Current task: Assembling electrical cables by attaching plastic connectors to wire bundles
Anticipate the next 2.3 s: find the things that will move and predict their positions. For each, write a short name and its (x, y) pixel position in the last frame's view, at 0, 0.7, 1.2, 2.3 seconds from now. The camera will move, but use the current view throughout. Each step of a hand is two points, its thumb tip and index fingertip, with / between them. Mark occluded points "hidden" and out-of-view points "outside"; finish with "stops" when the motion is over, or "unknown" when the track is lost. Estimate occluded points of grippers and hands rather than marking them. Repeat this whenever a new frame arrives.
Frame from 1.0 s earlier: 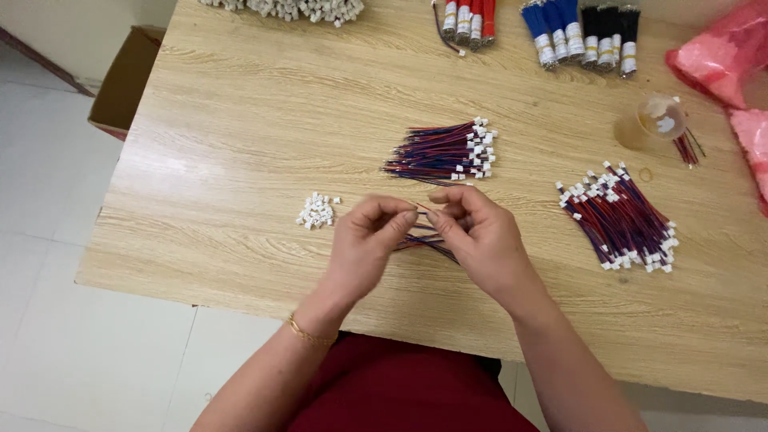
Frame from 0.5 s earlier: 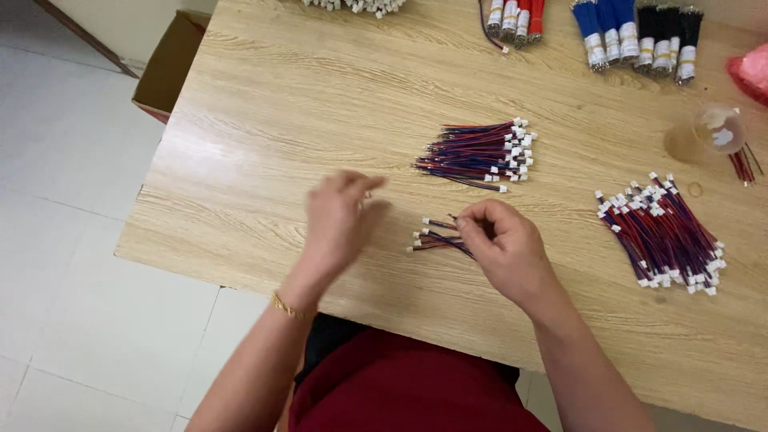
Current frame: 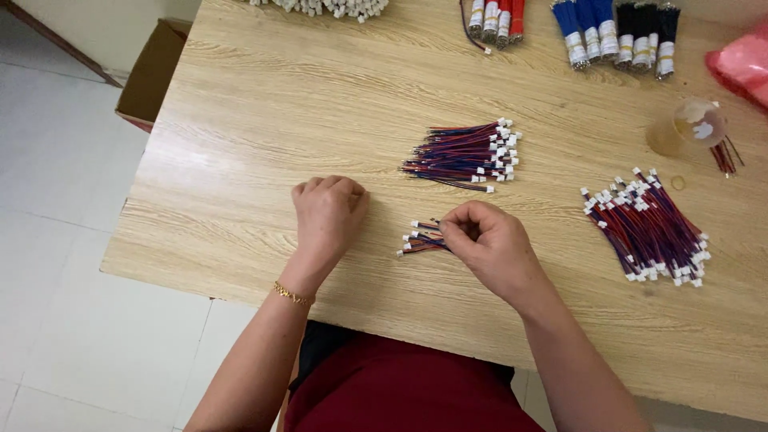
red and blue wire cable: (454, 226) (464, 238) (463, 234) (457, 229)
left hand: (363, 200)/(361, 197) (436, 229)/(439, 222) (438, 227)/(439, 223) (426, 225)/(432, 217)

